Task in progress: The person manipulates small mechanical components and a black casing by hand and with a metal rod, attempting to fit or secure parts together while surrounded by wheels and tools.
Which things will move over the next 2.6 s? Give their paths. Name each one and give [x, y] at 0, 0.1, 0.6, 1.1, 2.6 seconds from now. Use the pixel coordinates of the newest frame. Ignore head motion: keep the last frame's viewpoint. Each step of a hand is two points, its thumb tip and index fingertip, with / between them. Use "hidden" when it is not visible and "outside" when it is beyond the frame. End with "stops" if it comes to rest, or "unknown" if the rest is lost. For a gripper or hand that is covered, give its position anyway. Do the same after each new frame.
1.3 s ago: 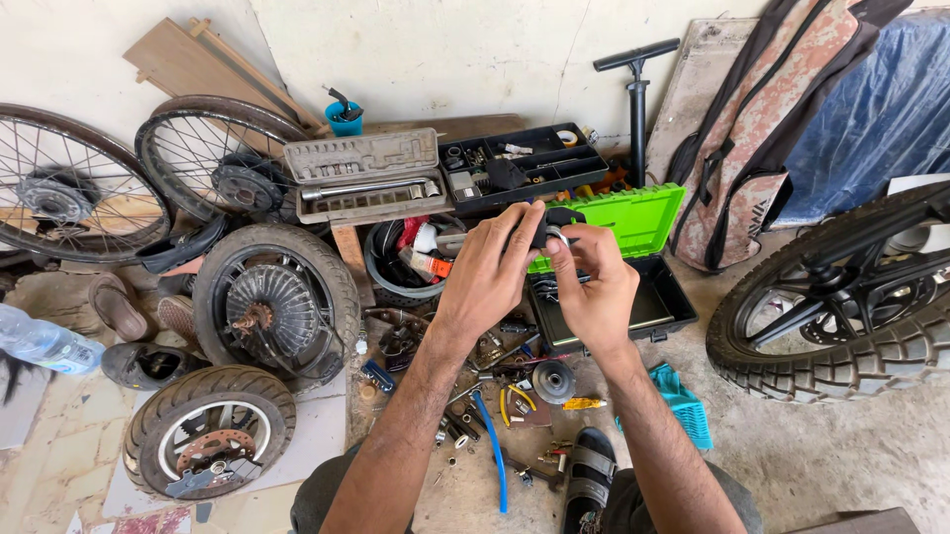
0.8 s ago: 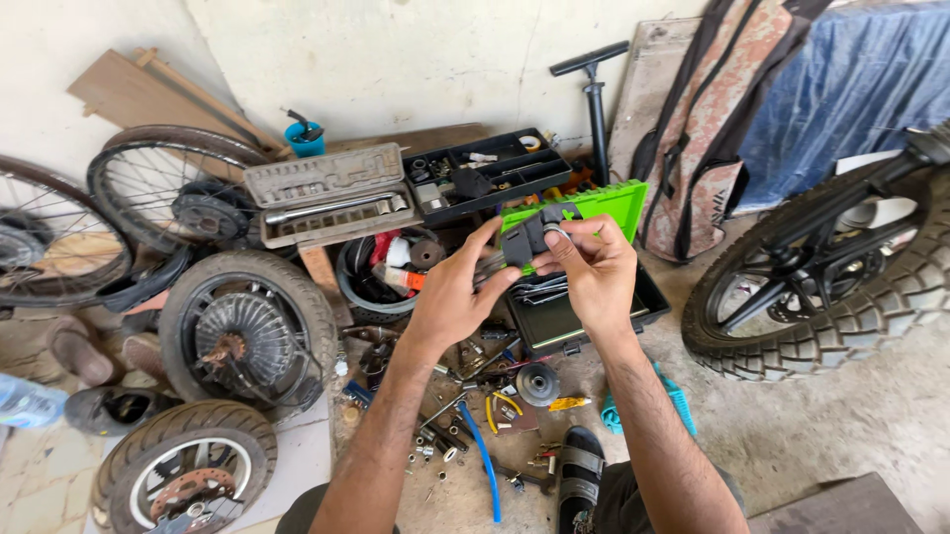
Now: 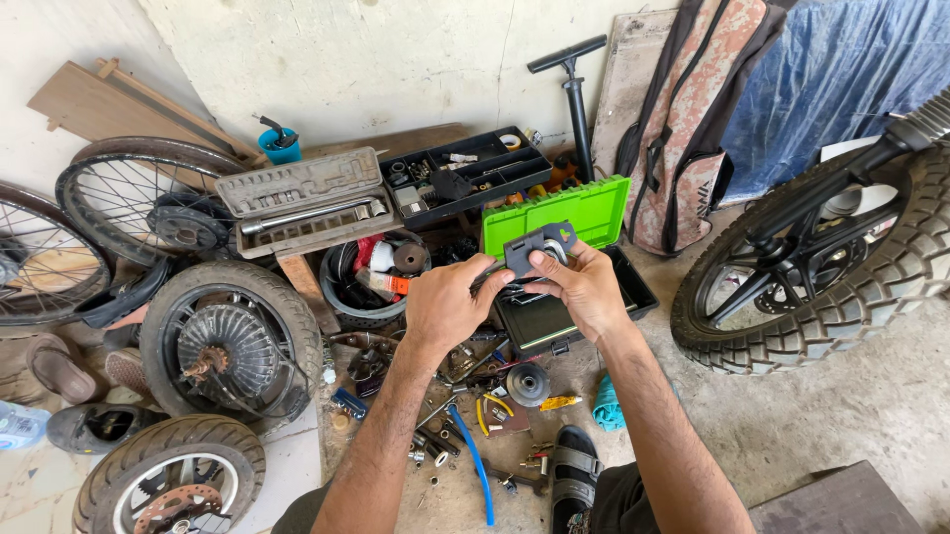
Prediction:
hex key set in black holder: [531, 251] [527, 250] [495, 266] [452, 215] [437, 205]
left hand: [511, 278]/[492, 269] [507, 276]/[488, 268] [476, 284]/[463, 281] [406, 245]/[385, 226] [426, 296]/[413, 286]
right hand: [538, 256]/[533, 243] [535, 253]/[528, 245] [498, 258]/[492, 256] [460, 203]/[458, 213] [474, 238]/[478, 246]

